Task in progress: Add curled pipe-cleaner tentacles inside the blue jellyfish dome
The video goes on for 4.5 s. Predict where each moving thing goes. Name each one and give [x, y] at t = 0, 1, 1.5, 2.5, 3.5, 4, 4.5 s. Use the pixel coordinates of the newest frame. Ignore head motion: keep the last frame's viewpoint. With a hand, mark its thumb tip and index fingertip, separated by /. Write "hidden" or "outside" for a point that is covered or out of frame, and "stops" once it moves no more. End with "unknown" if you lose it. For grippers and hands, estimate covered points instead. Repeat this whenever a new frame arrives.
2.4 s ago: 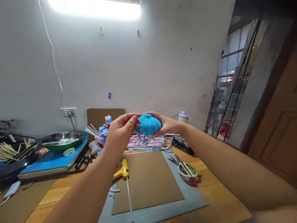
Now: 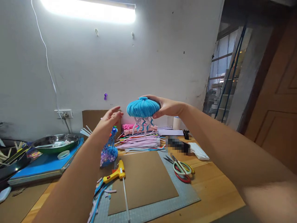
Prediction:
blue pipe-cleaner jellyfish with curled tentacles: [143, 110] [134, 103] [129, 103] [126, 103] stops
left hand: [125, 113]/[124, 108] [135, 105]/[134, 93] [124, 103]/[131, 93] [119, 102]/[128, 92] [122, 105]/[127, 94] [120, 104]/[131, 97] unknown
right hand: [152, 119]/[138, 100] [161, 99]/[152, 103] [148, 120]/[147, 122] [145, 130]/[141, 133] [140, 141]/[138, 148] [141, 138]/[139, 142] [139, 132]/[145, 143]

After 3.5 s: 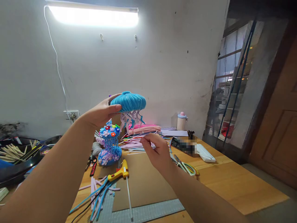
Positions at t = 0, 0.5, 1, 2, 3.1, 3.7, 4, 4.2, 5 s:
blue pipe-cleaner jellyfish with curled tentacles: [129, 105] [129, 105] [129, 105] [129, 106] [129, 107] [131, 107] [131, 108] [135, 116] [136, 112]
right hand: [142, 140]/[140, 146] [143, 137]/[141, 141] [141, 132]/[147, 142] [140, 136]/[150, 148] [145, 149]/[144, 153] [150, 135]/[150, 140] [157, 119]/[156, 120] [156, 116]/[153, 101] [156, 114]/[152, 102]

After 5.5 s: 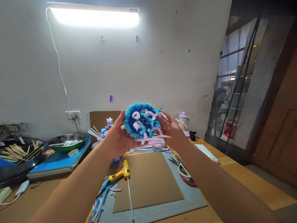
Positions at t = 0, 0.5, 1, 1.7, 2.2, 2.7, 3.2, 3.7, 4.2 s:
blue pipe-cleaner jellyfish with curled tentacles: [141, 121] [137, 137] [136, 131] [138, 127] [140, 126] [140, 128] [140, 128] [140, 128] [137, 114]
left hand: [124, 111]/[145, 117] [126, 123]/[137, 128] [132, 117]/[140, 123] [136, 115]/[144, 121] [139, 111]/[142, 119] [139, 113]/[142, 121] [140, 113]/[143, 122] [140, 114]/[143, 122] [140, 114]/[139, 104]
right hand: [158, 116]/[153, 111] [157, 127]/[154, 125] [151, 127]/[145, 126] [151, 124]/[149, 121] [151, 115]/[152, 120] [151, 117]/[152, 122] [151, 117]/[152, 123] [151, 118]/[151, 122] [159, 122]/[150, 117]

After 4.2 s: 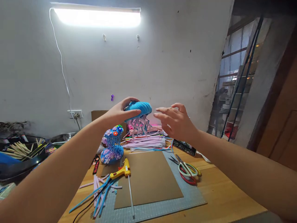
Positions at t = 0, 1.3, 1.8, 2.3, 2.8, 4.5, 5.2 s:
blue pipe-cleaner jellyfish with curled tentacles: [139, 113] [148, 108] [149, 110] [144, 113] [138, 112] [138, 117] [136, 116]
left hand: [142, 113]/[140, 104] [139, 108]/[145, 100] [142, 107]/[147, 103] [142, 115]/[144, 101] [135, 111]/[137, 102] [132, 116]/[137, 106] [131, 115]/[134, 106]
right hand: [160, 121]/[152, 116] [162, 109]/[150, 102] [162, 109]/[154, 103] [158, 111]/[150, 107] [158, 109]/[152, 109] unknown

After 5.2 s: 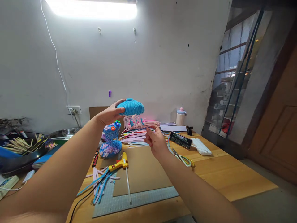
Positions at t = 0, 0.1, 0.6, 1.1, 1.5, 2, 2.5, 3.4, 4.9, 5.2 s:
blue pipe-cleaner jellyfish with curled tentacles: [131, 110] [131, 110] [131, 110] [132, 110] [131, 109] [132, 110] [133, 111] [136, 118] [138, 127] [137, 126]
left hand: [126, 108]/[130, 101] [126, 108]/[130, 101] [125, 108]/[129, 100] [126, 109]/[130, 99] [124, 108]/[129, 100] [125, 109]/[130, 101] [130, 110]/[132, 100] [136, 122]/[135, 108] [131, 129]/[139, 115] [130, 127]/[137, 113]
right hand: [147, 127]/[150, 128] [148, 127]/[150, 129] [141, 130]/[142, 131] [140, 127]/[140, 124] [147, 130]/[146, 131] [142, 135]/[140, 135] [138, 140]/[136, 142] [143, 127]/[143, 129] [141, 113]/[141, 116] [140, 111]/[141, 115]

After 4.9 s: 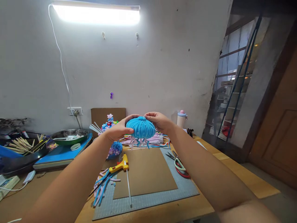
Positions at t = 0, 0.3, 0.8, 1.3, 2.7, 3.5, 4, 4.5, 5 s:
blue pipe-cleaner jellyfish with curled tentacles: [141, 129] [140, 128] [135, 118] [137, 113] [138, 117] [136, 113] [137, 110] [137, 113] [135, 104]
left hand: [134, 131]/[141, 117] [134, 129]/[140, 116] [130, 119]/[133, 109] [131, 112]/[134, 103] [131, 116]/[135, 104] [129, 111]/[133, 102] [127, 106]/[134, 101] [129, 109]/[136, 103] [124, 99]/[135, 96]
right hand: [144, 115]/[144, 118] [143, 114]/[143, 117] [146, 140]/[147, 143] [143, 152]/[142, 152] [146, 140]/[146, 140] [148, 152]/[145, 150] [149, 152]/[149, 151] [157, 142]/[161, 141] [152, 145]/[152, 145]

